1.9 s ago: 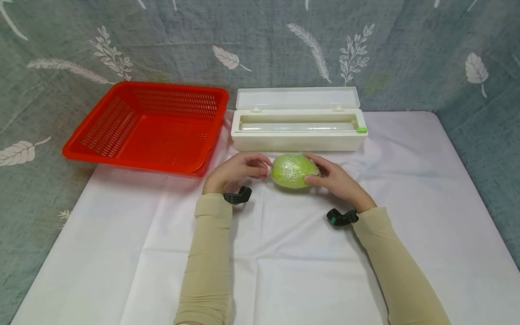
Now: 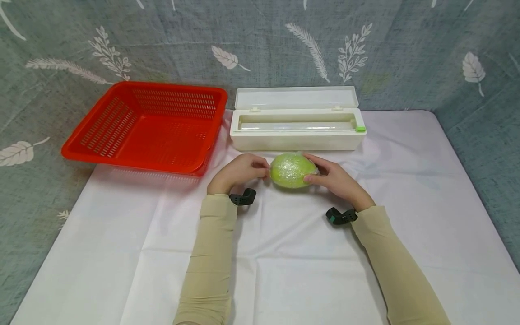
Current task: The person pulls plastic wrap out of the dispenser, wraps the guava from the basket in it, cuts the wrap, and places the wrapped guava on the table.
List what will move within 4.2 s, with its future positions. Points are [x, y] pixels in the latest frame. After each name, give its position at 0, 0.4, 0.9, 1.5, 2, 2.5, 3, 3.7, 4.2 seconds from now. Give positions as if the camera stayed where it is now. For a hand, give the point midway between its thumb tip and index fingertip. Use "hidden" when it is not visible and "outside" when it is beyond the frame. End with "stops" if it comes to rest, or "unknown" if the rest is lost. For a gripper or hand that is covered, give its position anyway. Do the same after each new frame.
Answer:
left hand: [258, 173] [259, 170] [257, 174] [260, 170] [259, 169] [263, 162] [288, 167] [288, 167] unknown

